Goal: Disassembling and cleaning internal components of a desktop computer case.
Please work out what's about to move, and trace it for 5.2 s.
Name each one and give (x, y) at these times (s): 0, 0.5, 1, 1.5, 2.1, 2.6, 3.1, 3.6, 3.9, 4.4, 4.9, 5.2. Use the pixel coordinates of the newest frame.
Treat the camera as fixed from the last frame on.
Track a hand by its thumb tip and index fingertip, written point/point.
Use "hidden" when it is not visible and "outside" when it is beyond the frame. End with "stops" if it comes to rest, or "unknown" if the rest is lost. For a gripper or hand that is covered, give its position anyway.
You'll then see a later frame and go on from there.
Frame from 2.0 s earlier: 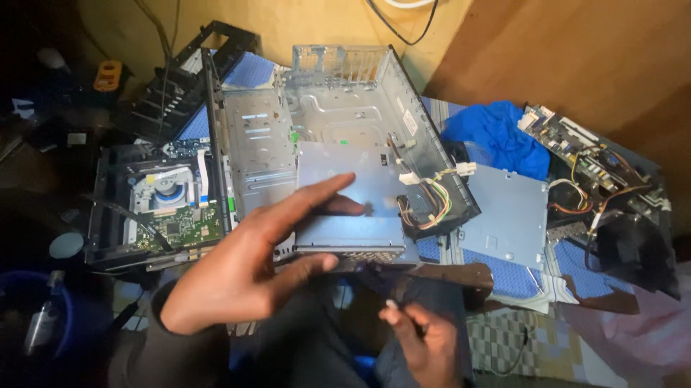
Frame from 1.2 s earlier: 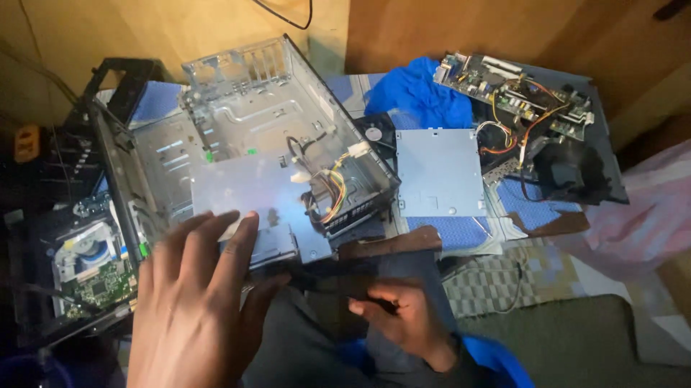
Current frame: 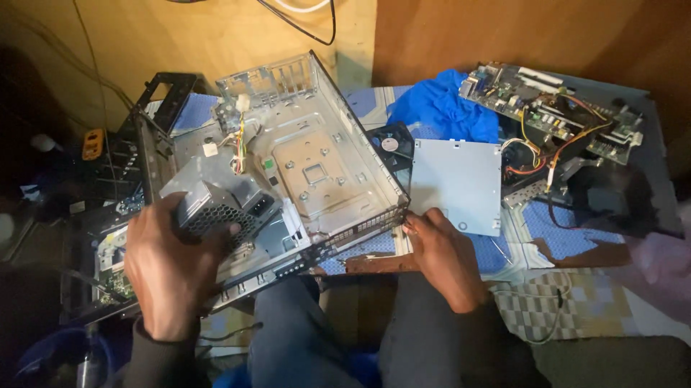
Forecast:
silver power supply unit: (216, 199) (237, 196) (233, 193) (238, 193) (232, 195) (228, 214) stops
black cooling fan with cable: (392, 147) (394, 137) (397, 124) (400, 108) (419, 15) (411, 75) (408, 157) (367, 183) (344, 200) (344, 198) (348, 192) (332, 194)
small silver screwdriver: hidden hidden hidden (421, 104) (460, 72) (459, 154) hidden hidden hidden hidden hidden hidden
left hand: (236, 231)/(184, 209) (244, 227)/(188, 206) (235, 226)/(184, 204) (240, 227)/(193, 201) (246, 232)/(208, 205) (332, 240)/(336, 209) (364, 237)/(363, 198) (356, 236)/(339, 189) (337, 223)/(339, 184) (335, 235)/(318, 174) (349, 261)/(296, 175) (346, 269)/(309, 180)
right hand: (412, 232)/(409, 216) (408, 146)/(411, 129) (408, 123)/(410, 122) (413, 111)/(420, 114) (474, 16)/(438, 34) (509, 77)/(425, 72) (542, 125)/(410, 112) (512, 149)/(405, 148) (477, 162)/(392, 168) (456, 173)/(384, 174) (452, 190)/(389, 187) (442, 170)/(379, 167)

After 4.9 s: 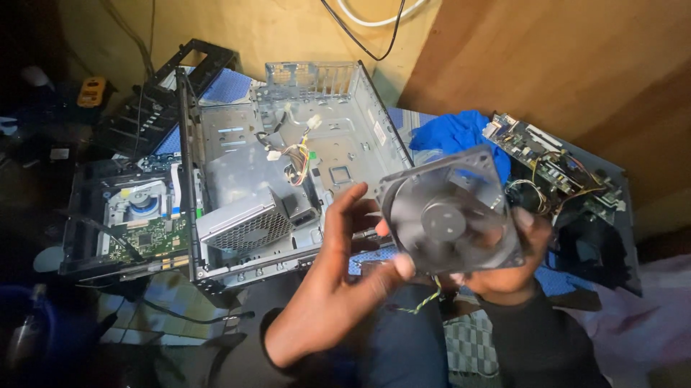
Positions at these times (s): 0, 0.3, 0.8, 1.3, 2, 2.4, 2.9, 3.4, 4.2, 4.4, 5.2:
black cooling fan with cable: (445, 220) (446, 222) (404, 220) (304, 199) (296, 196) (320, 189) (337, 189) (373, 184) (390, 205) (395, 216) (394, 229)
small silver screwdriver: hidden hidden hidden (433, 300) (457, 353) (474, 359) (492, 361) (487, 338) (483, 337) stops
left hand: (409, 282)/(366, 185) (407, 289)/(376, 193) (416, 285)/(369, 192) (233, 219)/(335, 187) (190, 225)/(319, 163) (243, 204)/(345, 163) (279, 209)/(359, 168) (376, 189)/(372, 178) (386, 218)/(354, 180) (387, 220)/(362, 191) (404, 267)/(417, 243)
right hand: (492, 230)/(425, 211) (504, 213)/(430, 193) (455, 236)/(415, 199) (395, 294)/(380, 264) (409, 357)/(399, 346) (423, 361)/(411, 351) (443, 357)/(428, 345) (446, 327)/(425, 316) (440, 331)/(421, 322) (441, 331)/(422, 322) (440, 315)/(427, 296)

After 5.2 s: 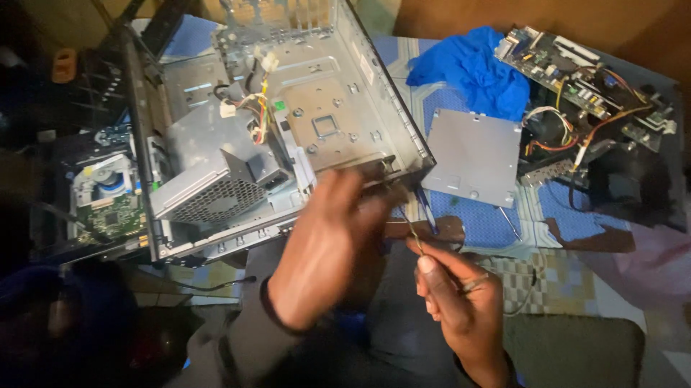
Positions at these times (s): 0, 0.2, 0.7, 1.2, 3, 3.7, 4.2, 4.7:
small silver screwdriver: (473, 285) (494, 283) (501, 288) (500, 271) hidden hidden hidden hidden
left hand: (374, 216)/(387, 188) (406, 271)/(432, 234) (411, 255)/(413, 239) (410, 255)/(411, 244) (398, 257)/(403, 247) (410, 261)/(406, 246) (410, 266)/(410, 250) (397, 263)/(398, 254)
right hand: (428, 263)/(415, 244) (462, 268)/(431, 237) (449, 264)/(437, 243) (446, 246)/(441, 233) (511, 169)/(510, 155) (462, 221)/(461, 205) (464, 226)/(458, 209) (426, 253)/(422, 231)

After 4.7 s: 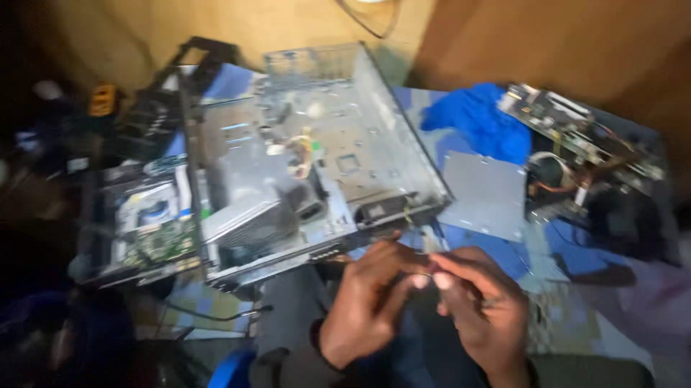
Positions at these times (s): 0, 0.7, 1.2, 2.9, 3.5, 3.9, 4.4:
green motherboard: (578, 131) (578, 131) (578, 131) (578, 131) (561, 140) (567, 141) (616, 129)
small silver screwdriver: hidden (489, 290) (498, 300) (655, 244) (671, 223) (683, 207) outside
left hand: (421, 280)/(422, 271) (434, 282)/(430, 281) (440, 288)/(433, 288) unknown
right hand: (444, 273)/(439, 253) (445, 277)/(430, 272) (455, 288)/(451, 286) (662, 191)/(643, 198) (630, 176)/(611, 185) (633, 176)/(620, 181) (681, 171)/(664, 172)

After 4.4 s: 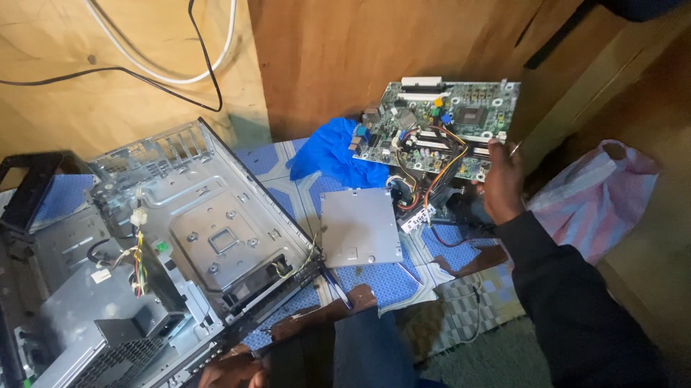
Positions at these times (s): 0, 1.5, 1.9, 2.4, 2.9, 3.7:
green motherboard: (441, 127) (494, 91) (554, 84) (464, 128) (359, 201) (252, 231)
bundle of multicolored cables: (430, 170) (448, 172) (390, 201) (395, 212) stops
small silver screwdriver: (514, 150) (561, 161) (625, 158) (567, 189) (508, 220) (458, 241)
left hand: (261, 366)/(263, 367) (445, 254)/(437, 218) (423, 245)/(401, 208) (395, 251)/(377, 219) (299, 324)/(311, 327) (223, 334)/(246, 343)
right hand: (497, 143)/(491, 146) (545, 141)/(536, 140) (608, 134)/(595, 131) (563, 175)/(534, 163) (488, 222)/(465, 213) (429, 247)/(417, 240)

